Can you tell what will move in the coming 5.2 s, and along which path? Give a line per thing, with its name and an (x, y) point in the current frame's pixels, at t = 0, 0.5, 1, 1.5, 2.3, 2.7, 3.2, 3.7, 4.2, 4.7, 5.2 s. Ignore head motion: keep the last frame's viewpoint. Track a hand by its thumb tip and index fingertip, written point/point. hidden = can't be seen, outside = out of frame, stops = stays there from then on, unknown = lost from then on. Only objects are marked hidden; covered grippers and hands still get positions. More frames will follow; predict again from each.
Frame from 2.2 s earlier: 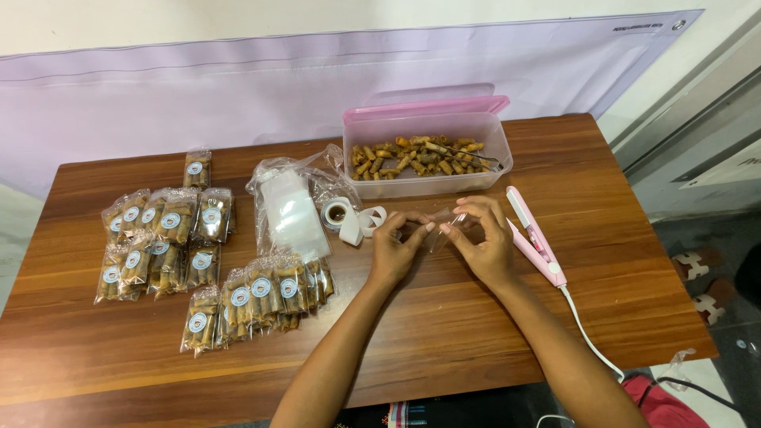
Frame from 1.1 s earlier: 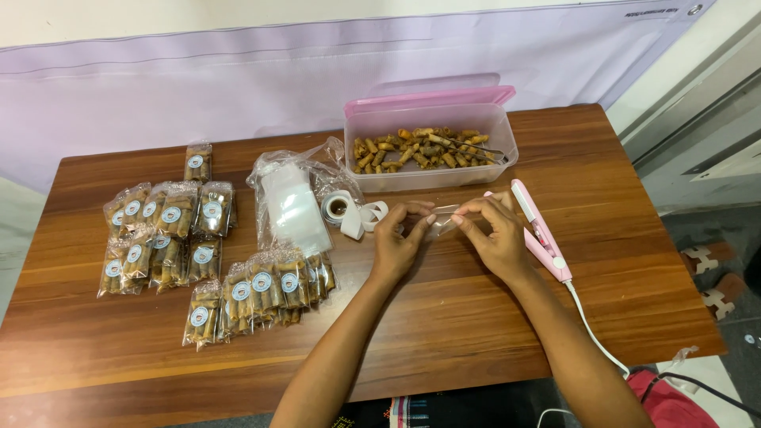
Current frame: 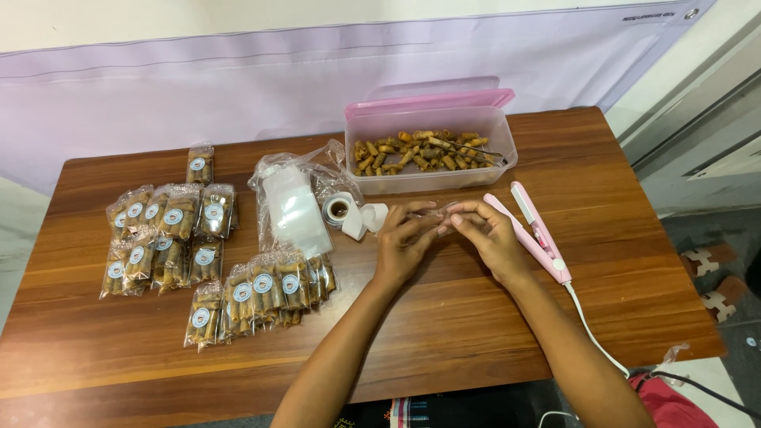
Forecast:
small clear plastic bag: (438, 218) (436, 214) (439, 214) (442, 215) (437, 210) (446, 205) (447, 195) (438, 194) (437, 193) stops
metal tongs: (473, 150) (473, 150) (473, 150) (473, 150) (473, 150) (473, 150) (485, 147) (476, 141) (478, 143) (478, 145) (511, 149)
small fried snack roll: hidden hidden hidden hidden hidden hidden hidden (433, 140) (436, 139) (434, 142) (454, 152)
left hand: (445, 227)/(442, 217) (442, 224)/(441, 217) (443, 226)/(438, 220) (448, 229)/(444, 227) (438, 217)/(432, 216) (447, 210)/(440, 210) (446, 200)/(441, 199) (440, 197)/(433, 198) (439, 196)/(432, 198) (437, 196)/(431, 198) (431, 197)/(427, 196)
right hand: (450, 217)/(447, 205) (449, 220)/(444, 205) (448, 224)/(442, 209) (449, 221)/(444, 206) (479, 204)/(476, 189) (489, 174)/(508, 146) (492, 161)/(499, 143) (491, 152)/(494, 138) (496, 154)/(497, 143) (495, 150)/(500, 143) (539, 151)/(545, 140)

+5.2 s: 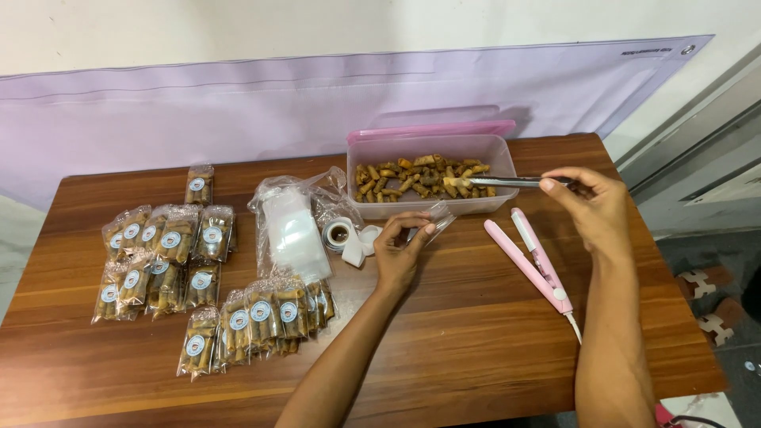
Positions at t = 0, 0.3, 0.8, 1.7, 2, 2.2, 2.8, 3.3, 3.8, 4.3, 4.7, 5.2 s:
small clear plastic bag: (434, 221) (437, 227) (437, 234) (433, 238) (436, 235) (439, 226) (448, 222) (448, 226) (451, 220) (448, 221) (449, 226) (455, 225)
metal tongs: (514, 182) (527, 205) (488, 221) (463, 223) (465, 221) (473, 213) (479, 211) (477, 214) (487, 209) stops
small fried snack roll: (457, 182) (465, 215) (431, 237) (410, 240) (413, 236) (416, 225) (434, 224) (429, 231) (436, 224) (435, 225) (437, 232) (441, 235)
left hand: (434, 227)/(429, 225) (437, 233)/(433, 229) (443, 243)/(425, 218) (417, 222)/(401, 195) (418, 242)/(400, 194) (431, 232)/(381, 190) (420, 217)/(416, 206) (423, 218)/(415, 202) (431, 226)/(418, 218) (428, 222)/(419, 216) (428, 223)/(418, 205) (429, 227)/(429, 224)
right hand: (542, 184)/(548, 174) (555, 202)/(557, 193) (516, 219)/(513, 203) (487, 216)/(492, 204) (490, 215)/(494, 202) (503, 208)/(509, 196) (502, 208)/(507, 196) (499, 201)/(503, 194) (511, 199)/(514, 190) (519, 200)/(521, 192) (515, 202)/(518, 192) (508, 204)/(521, 191)

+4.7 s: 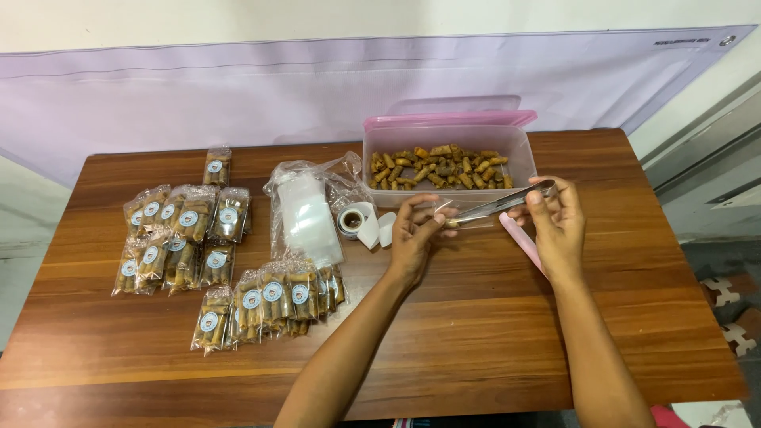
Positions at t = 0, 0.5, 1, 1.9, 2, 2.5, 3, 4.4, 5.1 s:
small clear plastic bag: (464, 216) (469, 215) (460, 211) (455, 205) (455, 204) (456, 204) (455, 203) (451, 202) (459, 213)
metal tongs: (502, 203) (505, 203) (518, 203) (517, 172) (516, 162) (521, 156) (528, 161) (549, 157) (561, 194)
small fried snack roll: hidden hidden hidden hidden hidden hidden (497, 161) (499, 150) (496, 207)
left hand: (442, 213)/(432, 194) (443, 216)/(443, 214) (459, 225)/(445, 213) (443, 214)/(435, 213) (443, 215)/(434, 213) (444, 215)/(435, 213) (444, 214)/(435, 212) (439, 215)/(431, 210) (444, 220)/(437, 210)
right hand: (534, 193)/(537, 183) (526, 194)/(540, 182) (543, 193)/(557, 183) (515, 172)/(529, 162) (521, 167)/(534, 158) (527, 165)/(533, 155) (533, 164)/(551, 155) (570, 155)/(585, 152) (587, 185)/(599, 171)

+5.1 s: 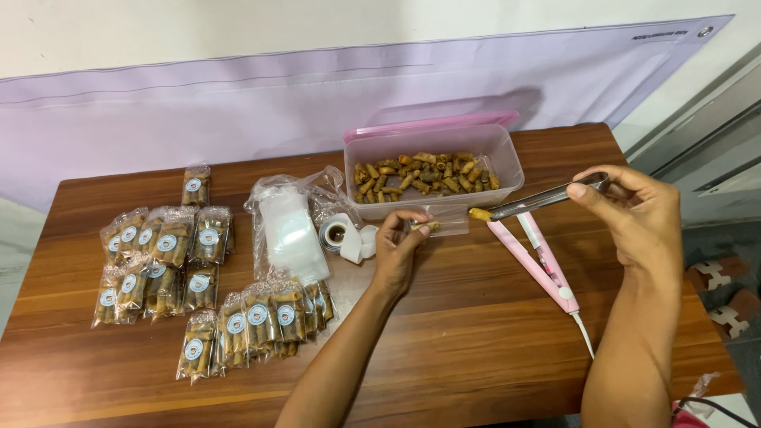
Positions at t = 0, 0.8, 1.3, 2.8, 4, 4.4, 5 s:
metal tongs: (545, 199) (487, 203) (477, 200) (480, 185) (496, 173) (515, 175) (511, 169)
small fried snack roll: (480, 214) (432, 223) (416, 219) stops
left hand: (429, 230)/(421, 219) (434, 227)/(421, 206) (428, 222)/(414, 205) (434, 224)/(431, 212) stops
right hand: (570, 189)/(582, 174) (503, 198)/(516, 180) (495, 199)/(507, 182) (488, 194)/(498, 182) (503, 179)/(519, 173) (523, 174)/(541, 168) (513, 175)/(527, 168)

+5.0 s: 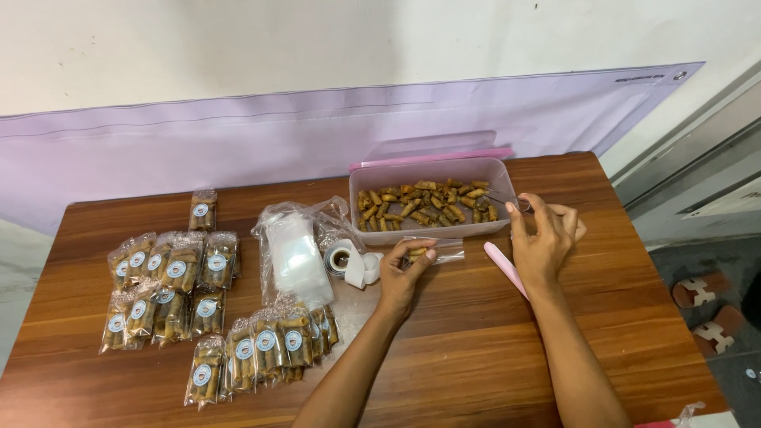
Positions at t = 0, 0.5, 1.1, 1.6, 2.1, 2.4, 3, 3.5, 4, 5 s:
metal tongs: (507, 200) (504, 206) (495, 204) (480, 202) (468, 198) (465, 195) (522, 204) (520, 236) (483, 236) (489, 233)
small fried snack roll: hidden hidden hidden hidden hidden (445, 192) (467, 204) (465, 243) (427, 244) (429, 250)
left hand: (436, 250)/(433, 239) (436, 249)/(433, 238) (435, 248)/(432, 238) (435, 249)/(432, 239) (434, 250)/(431, 239) (435, 251)/(431, 239) (420, 249)/(418, 231) (414, 245)/(415, 228) (429, 251)/(402, 219) (429, 256)/(421, 243)
right hand: (509, 205)/(521, 199) (509, 203)/(516, 198) (506, 205)/(517, 195) (476, 207)/(485, 198) (467, 202)/(476, 192) (464, 203)/(474, 192) (543, 200)/(552, 193) (542, 229)/(549, 220) (510, 233)/(521, 220) (515, 234)/(526, 217)

